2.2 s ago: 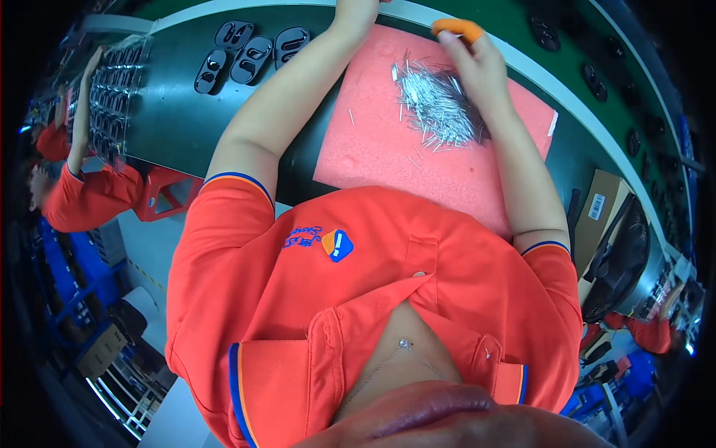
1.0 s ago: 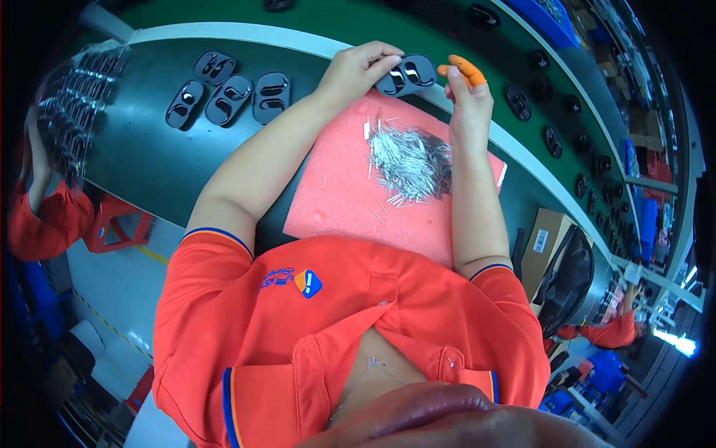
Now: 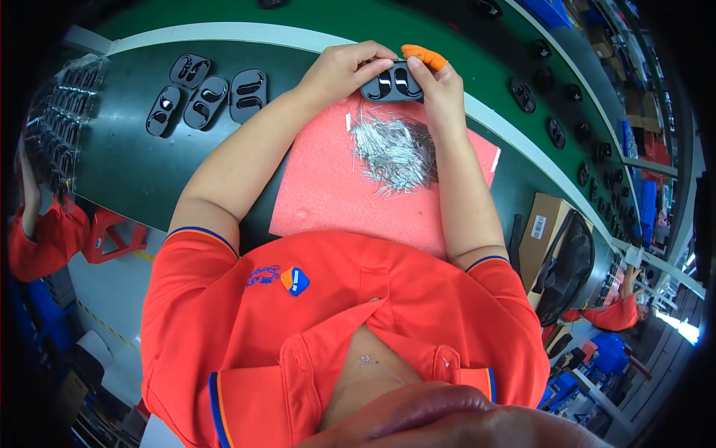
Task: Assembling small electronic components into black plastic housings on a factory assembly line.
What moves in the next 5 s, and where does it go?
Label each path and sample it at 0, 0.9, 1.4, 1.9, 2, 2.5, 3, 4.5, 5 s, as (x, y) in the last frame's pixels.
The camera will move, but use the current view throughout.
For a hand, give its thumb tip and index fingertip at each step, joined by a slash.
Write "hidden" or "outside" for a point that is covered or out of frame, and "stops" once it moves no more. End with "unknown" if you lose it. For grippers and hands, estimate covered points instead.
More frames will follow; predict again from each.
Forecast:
black plastic earbud housing: (393, 83) (416, 61) (442, 57) stops
black plastic earbud housing: hidden hidden hidden outside outside (346, 4) (400, 52) (464, 85) (512, 66)
left hand: (388, 65)/(392, 56) (374, 65)/(373, 47) (241, 69)/(229, 72) outside outside (336, 3)/(347, 6) (379, 43)/(382, 37) (413, 56)/(420, 48) (404, 40)/(404, 18)
right hand: (410, 59)/(407, 49) (432, 61)/(443, 49) (307, 154)/(300, 126) (292, 192)/(287, 170) (300, 201)/(296, 181) (303, 216)/(293, 208) (435, 63)/(430, 52) (450, 55)/(450, 38) (471, 61)/(480, 45)

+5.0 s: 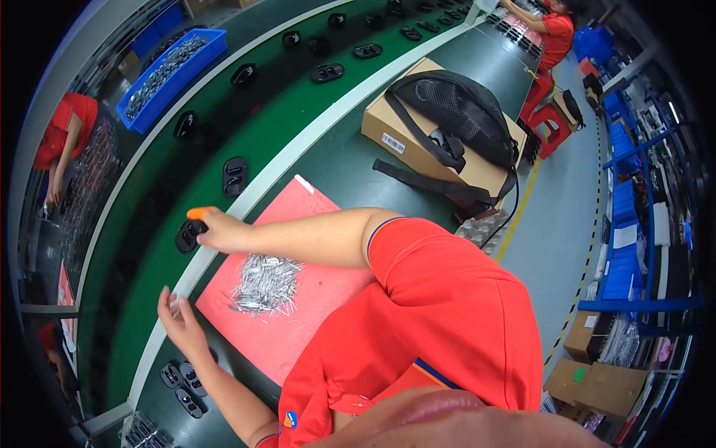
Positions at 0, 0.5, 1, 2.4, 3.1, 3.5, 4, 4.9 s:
black plastic earbud housing: (190, 235) (189, 298) stops
black plastic earbud housing: (208, 374) (208, 374) (191, 356) (219, 315) (223, 327) (221, 328) (221, 340) (186, 271)
left hand: (180, 302)/(166, 293) (199, 383)/(198, 389) (193, 364)/(191, 369) (201, 325)/(196, 319) (207, 334)/(203, 330) (208, 333)/(204, 329) (208, 340)/(203, 336) (191, 364)/(180, 357)
right hand: (200, 242)/(191, 220) (214, 316)/(206, 314) (226, 293)/(222, 292) (197, 308)/(189, 299) (202, 320)/(198, 314) (202, 319)/(197, 313) (202, 326)/(196, 318) (200, 270)/(192, 253)

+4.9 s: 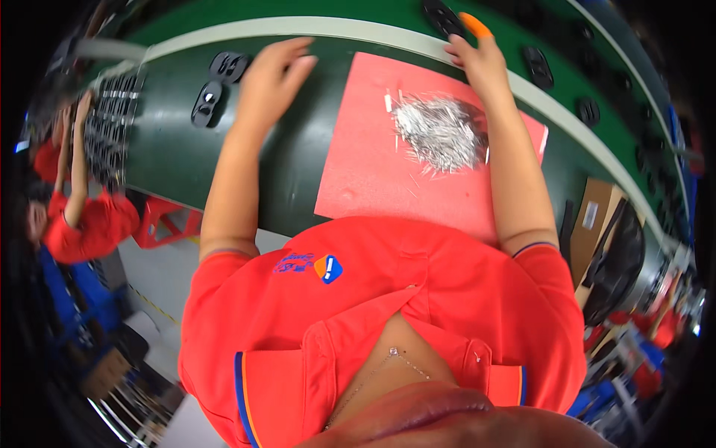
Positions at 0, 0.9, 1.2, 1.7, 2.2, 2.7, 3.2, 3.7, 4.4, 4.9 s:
black plastic earbud housing: (443, 19) hidden hidden hidden (523, 50) stops
black plastic earbud housing: hidden (363, 86) (384, 91) (373, 96) (387, 99) (453, 12) stops
black plastic earbud housing: (207, 103) (207, 103) (207, 103) (207, 103) (207, 103) (203, 110) (262, 43) (380, 42) (397, 76) (374, 81)
left hand: (307, 64)/(304, 45) (358, 61)/(357, 52) (368, 74)/(369, 65) (359, 79)/(358, 68) (349, 96)/(355, 74) (212, 122)/(197, 112) (259, 68)/(252, 63) (366, 42)/(359, 23) (386, 59)/(388, 49) (369, 62)/(369, 52)
right hand: (451, 36)/(457, 21) (418, 47)/(415, 40) (401, 52)/(399, 40) (377, 63)/(375, 54) (375, 77)/(366, 63) (413, 60)/(423, 37) (426, 95)/(432, 88) (423, 64)/(425, 60) (406, 48)/(403, 39) (380, 50)/(379, 43)

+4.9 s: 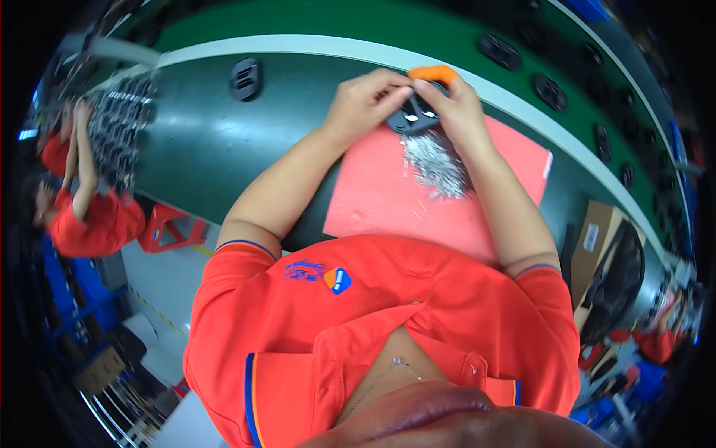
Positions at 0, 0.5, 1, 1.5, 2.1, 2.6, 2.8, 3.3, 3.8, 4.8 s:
black plastic earbud housing: (413, 111) (421, 113) (517, 73) stops
black plastic earbud housing: (245, 78) (245, 78) (245, 77) (289, 70) (395, 82) (430, 101) (437, 99) (432, 107) (434, 109) (496, 78)
left hand: (408, 91)/(409, 82) (403, 109)/(409, 91) (228, 73)/(215, 75) (265, 69)/(267, 75) (378, 70)/(384, 74) (419, 90)/(422, 80) (422, 91)/(426, 79) (421, 89)/(426, 78) (418, 89)/(427, 71) (413, 84)/(418, 75)
right hand: (420, 82)/(418, 75) (450, 87)/(447, 69) (441, 128)/(438, 108) (454, 142)/(454, 136) (446, 145)/(446, 137) (463, 106)/(465, 94) (467, 77)/(466, 63) (441, 81)/(440, 70) (434, 80)/(432, 65) (456, 83)/(460, 61)

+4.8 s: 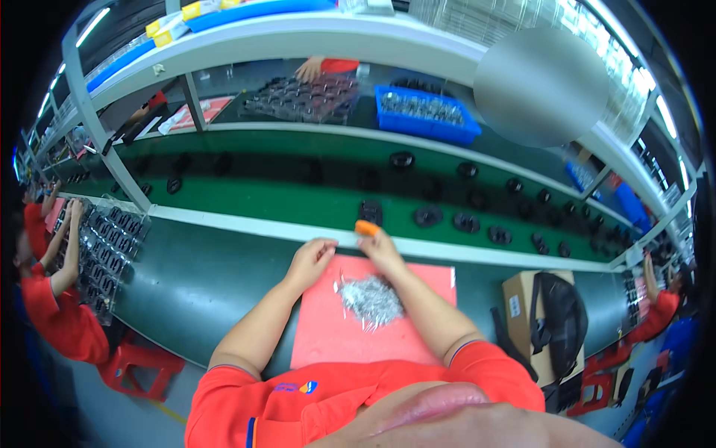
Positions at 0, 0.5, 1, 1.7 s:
left hand: (328, 254)/(331, 247) (325, 268)/(328, 261) (324, 271)/(323, 269) (342, 254)/(347, 247)
right hand: (356, 246)/(357, 230) (350, 258)/(348, 244) (357, 293)/(355, 285) (357, 276)/(356, 275)

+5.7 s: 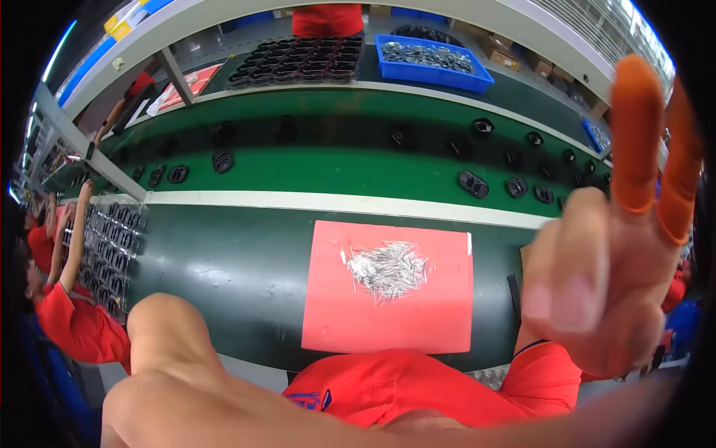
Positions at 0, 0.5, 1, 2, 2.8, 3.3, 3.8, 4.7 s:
black plastic earbud housing: (222, 161) (222, 161) (222, 161) (222, 161) (299, 154) (315, 153) (465, 166) (423, 174)

